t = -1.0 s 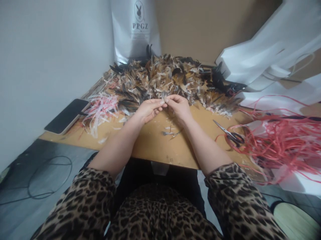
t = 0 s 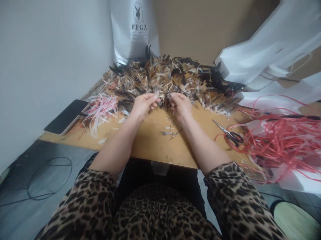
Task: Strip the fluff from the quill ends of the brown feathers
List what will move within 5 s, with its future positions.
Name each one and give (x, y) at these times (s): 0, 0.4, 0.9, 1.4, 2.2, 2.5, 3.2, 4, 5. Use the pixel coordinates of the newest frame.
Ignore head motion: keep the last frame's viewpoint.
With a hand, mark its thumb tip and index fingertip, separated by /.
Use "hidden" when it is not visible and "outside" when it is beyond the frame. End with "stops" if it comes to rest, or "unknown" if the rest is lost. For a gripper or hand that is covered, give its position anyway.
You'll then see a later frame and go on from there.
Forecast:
small bunch of brown feathers: (157, 93) (151, 90) (157, 92) (162, 99) (161, 95) (164, 99) (162, 98) (156, 92) (163, 96)
gray-brown fluffy feather: hidden (156, 104) (168, 99) (165, 107) (170, 114) (169, 105) (166, 107) (162, 99) hidden
left hand: (159, 96)/(158, 98) (154, 93)/(153, 94) (160, 98)/(159, 98) (164, 104)/(163, 105) (162, 101)/(161, 101) (166, 105)/(165, 106) (165, 104)/(164, 105) (159, 97)/(158, 97) (163, 101)/(163, 101)
right hand: (169, 94)/(170, 97) (156, 109)/(154, 105) (171, 94)/(172, 96) (165, 99)/(168, 100) (170, 108)/(173, 107) (171, 101)/(175, 100) (168, 101)/(172, 101) (167, 104)/(167, 102) (165, 97)/(170, 102)

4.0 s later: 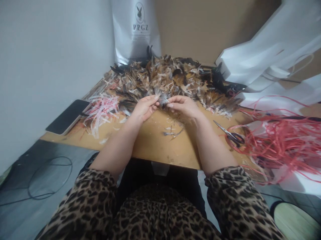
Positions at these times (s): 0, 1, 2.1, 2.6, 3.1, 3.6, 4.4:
small bunch of brown feathers: (157, 92) (165, 96) (168, 95) (167, 96) (158, 88) (157, 88) (153, 87)
left hand: (160, 97)/(159, 98) (164, 101)/(164, 101) (168, 104)/(167, 104) (167, 105)/(166, 106) (160, 97)/(160, 99) (160, 96)/(159, 98) (157, 95)/(156, 96)
right hand: (168, 105)/(168, 102) (166, 97)/(171, 102) (165, 98)/(170, 102) (165, 99)/(168, 103) (177, 97)/(176, 98) (172, 102)/(169, 103) (191, 94)/(189, 93)

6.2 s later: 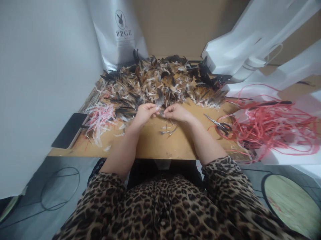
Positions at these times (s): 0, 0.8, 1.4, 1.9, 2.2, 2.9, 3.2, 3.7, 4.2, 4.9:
light brown feather: hidden hidden hidden hidden hidden (168, 110) (169, 103) hidden hidden hidden
right hand: (162, 116)/(164, 116) (161, 104)/(165, 106) (159, 104)/(164, 107) (159, 104)/(162, 107) (166, 107)/(168, 108) (171, 114)/(172, 114) (171, 101)/(173, 103) (163, 104)/(165, 106) (162, 104)/(164, 105) (162, 108)/(161, 103)

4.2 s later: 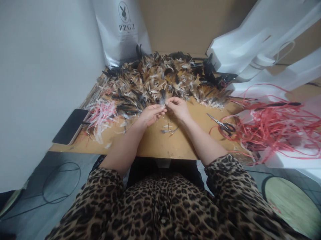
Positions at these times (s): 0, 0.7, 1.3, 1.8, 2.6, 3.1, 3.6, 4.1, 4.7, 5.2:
small bunch of brown feathers: (162, 99) (160, 97) (157, 96) (157, 95) (158, 94) (164, 99) (164, 100) (160, 99) (163, 99) (165, 100)
light brown feather: hidden hidden hidden (169, 101) (168, 116) (170, 97) hidden hidden hidden hidden
left hand: (164, 108)/(164, 108) (162, 107)/(162, 106) (160, 105)/(161, 104) (161, 105)/(161, 104) (161, 103)/(160, 104) (167, 109)/(166, 111) (167, 109)/(166, 112) (163, 107)/(163, 107) (166, 109)/(165, 110) (167, 110)/(167, 112)
right hand: (165, 102)/(167, 104) (164, 106)/(164, 101) (170, 103)/(167, 103) (171, 99)/(170, 99) (171, 113)/(172, 113) (165, 104)/(169, 108) (164, 105)/(167, 107) (163, 110)/(162, 102) (164, 105)/(165, 106) (163, 105)/(169, 110)

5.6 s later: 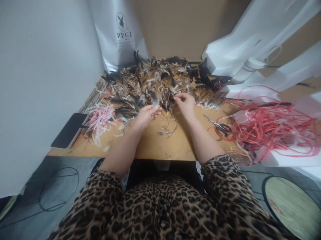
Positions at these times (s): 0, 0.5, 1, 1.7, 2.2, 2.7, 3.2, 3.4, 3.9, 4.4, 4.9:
dark brown feather: (173, 98) (167, 108) (167, 107) (167, 107) (162, 105) (162, 104) hidden hidden hidden hidden hidden
right hand: (174, 98)/(174, 98) (170, 104)/(171, 106) (176, 105)/(177, 105) (175, 105)/(176, 105) (168, 104)/(166, 102) (163, 104)/(166, 106) (161, 106)/(165, 108) (161, 107)/(164, 107) (161, 108)/(163, 107) (172, 100)/(174, 102) (165, 104)/(165, 105)

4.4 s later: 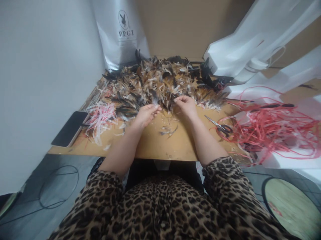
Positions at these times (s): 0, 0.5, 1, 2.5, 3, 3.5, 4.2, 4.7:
brown feather with gray fluff: hidden hidden (162, 103) (162, 107) (167, 105) (166, 108) (166, 105) (168, 104)
left hand: (160, 107)/(160, 108) (158, 105)/(158, 106) (158, 104)/(157, 106) (154, 103)/(154, 102) (156, 104)/(156, 104) (158, 105)/(157, 105) (162, 108)/(162, 109) (160, 107)/(159, 107)
right hand: (174, 100)/(175, 102) (166, 103)/(166, 105) (163, 102)/(163, 106) (163, 106)/(167, 109) (166, 105)/(171, 107) (167, 111)/(169, 110) (163, 106)/(167, 107) (169, 99)/(172, 100)

